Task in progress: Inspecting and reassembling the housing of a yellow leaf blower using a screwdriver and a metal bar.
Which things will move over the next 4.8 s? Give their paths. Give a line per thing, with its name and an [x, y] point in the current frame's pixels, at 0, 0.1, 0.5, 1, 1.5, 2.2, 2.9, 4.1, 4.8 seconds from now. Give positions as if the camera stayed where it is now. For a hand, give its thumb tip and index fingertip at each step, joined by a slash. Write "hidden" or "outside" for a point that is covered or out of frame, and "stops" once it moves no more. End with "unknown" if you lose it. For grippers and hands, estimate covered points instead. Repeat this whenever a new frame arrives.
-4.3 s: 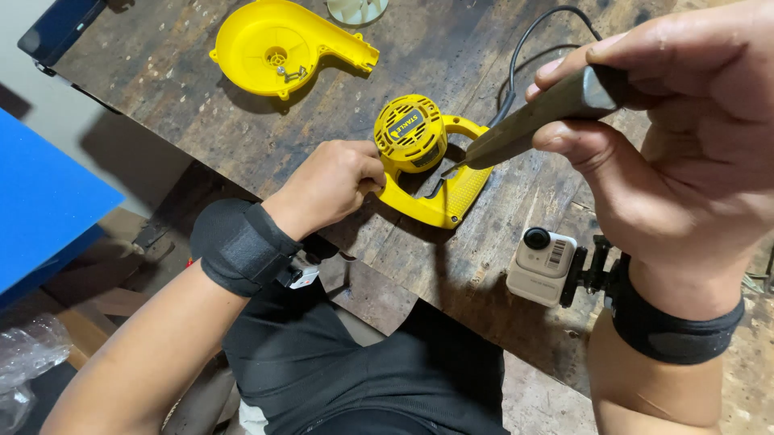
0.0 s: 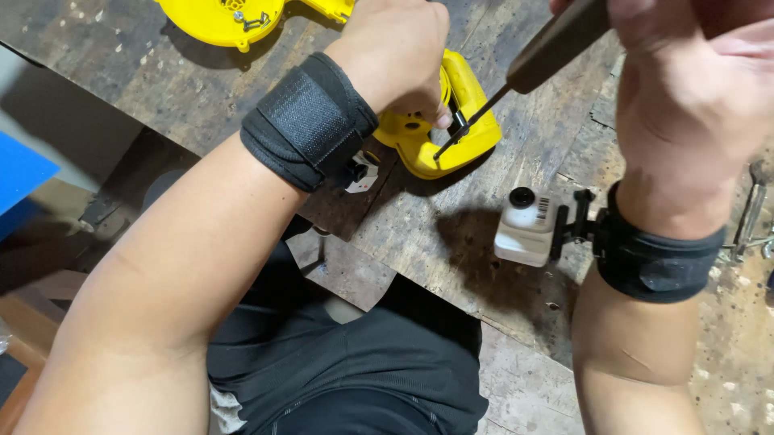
long dark-handled screwdriver: hidden [549, 58] [523, 38] [518, 55] [523, 64] [488, 73] [472, 105] [436, 128] [407, 124]
yellow blower motor housing with handle and cord: [440, 121] [439, 121] [439, 118] [434, 124] [432, 125] [431, 124] [399, 145] [453, 133] [459, 118]
left hand: [437, 122]/[413, 64] [437, 120]/[420, 54] [437, 119]/[411, 60] [435, 126]/[413, 57] [432, 125]/[402, 71] [418, 136]/[415, 67] [443, 134]/[494, 60] [495, 188]/[494, 38] [449, 144]/[448, 16]

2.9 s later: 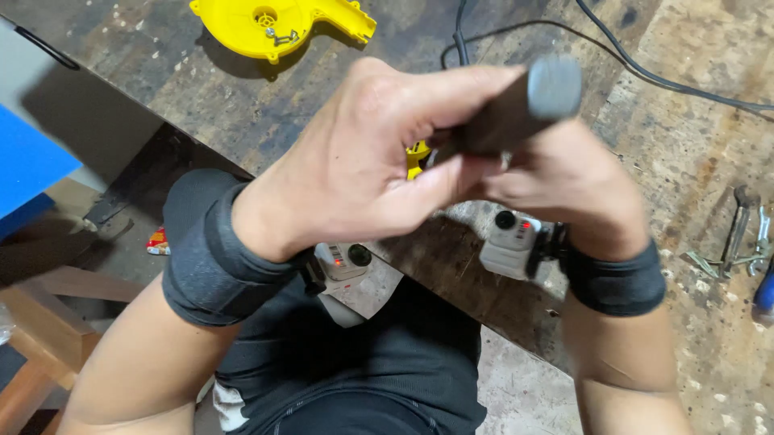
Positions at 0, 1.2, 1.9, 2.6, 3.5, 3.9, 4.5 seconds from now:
long dark-handled screwdriver: [490, 124] [456, 146] [429, 142] [435, 163] [456, 190] [453, 181] [449, 166]
yellow blower motor housing with handle and cord: [417, 157] [471, 149] [477, 136] [475, 141] [478, 122] [454, 116] [470, 124]
left hand: [463, 152]/[514, 88] [511, 205]/[516, 73] [468, 162]/[475, 51] [446, 184]/[497, 88] [477, 191]/[504, 131] [460, 193]/[516, 168] [460, 172]/[469, 105]
right hand: [454, 186]/[440, 111] [447, 212]/[437, 132] [432, 188]/[426, 111] [431, 190]/[431, 124] [439, 196]/[434, 130] [444, 204]/[429, 158] [442, 204]/[427, 138]

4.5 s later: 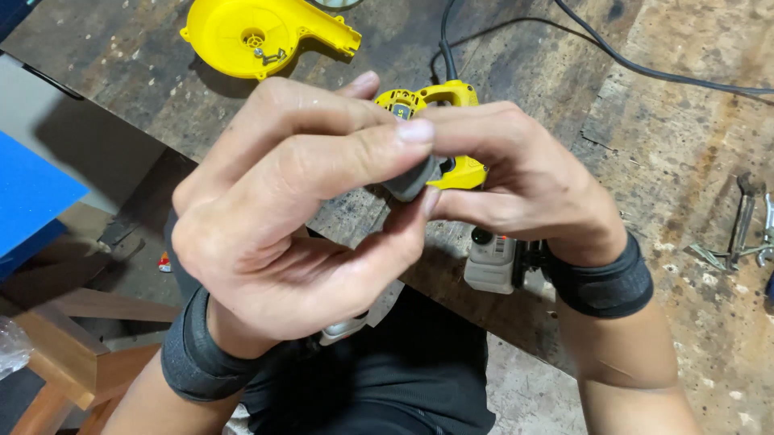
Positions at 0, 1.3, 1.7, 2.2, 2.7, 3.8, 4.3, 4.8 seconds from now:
long dark-handled screwdriver: [409, 181] [408, 194] [441, 180] [423, 173] [394, 185] [369, 181] [411, 172] [473, 133]
yellow blower motor housing with handle and cord: [433, 135] [424, 133] [419, 136] [427, 135] [429, 140] [431, 146] [429, 159] [430, 157]
left hand: [417, 188]/[408, 126] [387, 223]/[449, 115] [415, 194]/[433, 111] [428, 193]/[424, 119] [447, 193]/[430, 132] [418, 200]/[394, 100] [413, 236]/[434, 111] [385, 158]/[433, 129]
right hand: [411, 217]/[392, 152] [428, 211]/[402, 177] [415, 226]/[403, 165] [406, 224]/[401, 174] [404, 209]/[386, 141] [394, 214]/[393, 157] [420, 212]/[407, 174] [463, 175]/[452, 135]

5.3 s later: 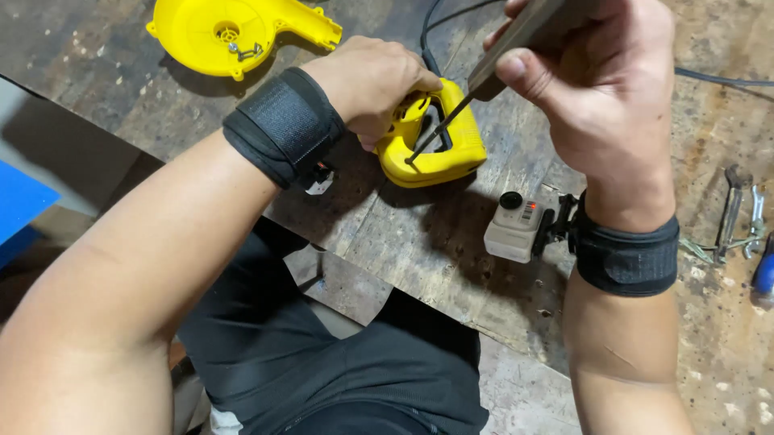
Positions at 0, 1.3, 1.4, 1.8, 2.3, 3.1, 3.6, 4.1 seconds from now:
long dark-handled screwdriver: [505, 58] [502, 114] [489, 116] [494, 96] [504, 83] [513, 76] [686, 68] [590, 79]
yellow blower motor housing with handle and cord: [428, 133] [428, 107] [423, 100] [427, 102] [437, 97] [462, 87] [451, 135] [444, 142]
left hand: [364, 143]/[438, 86] [396, 99]/[438, 68] [403, 88]/[438, 62] [407, 115]/[430, 47] [432, 132]/[448, 58] [464, 96]/[456, 68] [425, 172]/[442, 153] [409, 199]/[432, 161]
right hand: [500, 63]/[531, 6] [467, 174]/[471, 75] [460, 165]/[459, 86] [470, 140]/[470, 80] [470, 134]/[478, 72] [471, 106]/[492, 58] [684, 39]/[609, 42] [550, 141]/[528, 98]

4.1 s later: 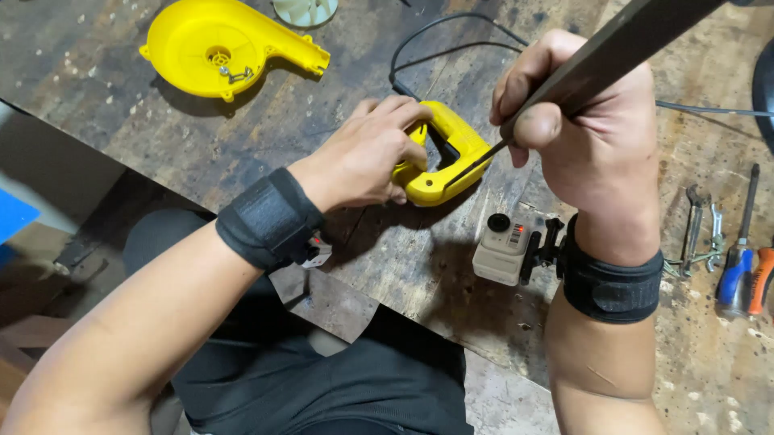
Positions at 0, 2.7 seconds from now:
long dark-handled screwdriver: [568, 87] [485, 184]
yellow blower motor housing with handle and cord: [433, 151] [435, 168]
left hand: [400, 205]/[422, 169] [416, 191]/[415, 186]
right hand: [537, 137]/[514, 105] [553, 171]/[545, 108]

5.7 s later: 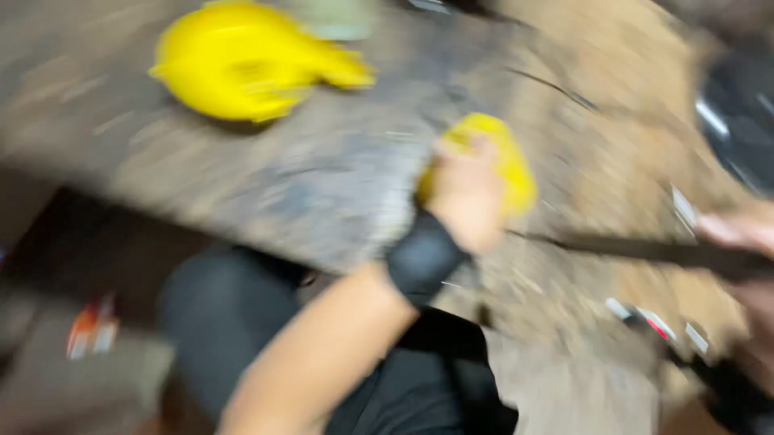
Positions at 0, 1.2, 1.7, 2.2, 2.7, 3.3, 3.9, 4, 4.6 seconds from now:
yellow blower motor housing with handle and cord: [484, 167] [575, 193] stops
left hand: [476, 201]/[472, 186] [542, 219]/[579, 198] [533, 223]/[582, 196] [536, 223]/[587, 196] [538, 224]/[584, 197] [542, 228]/[579, 200] stops

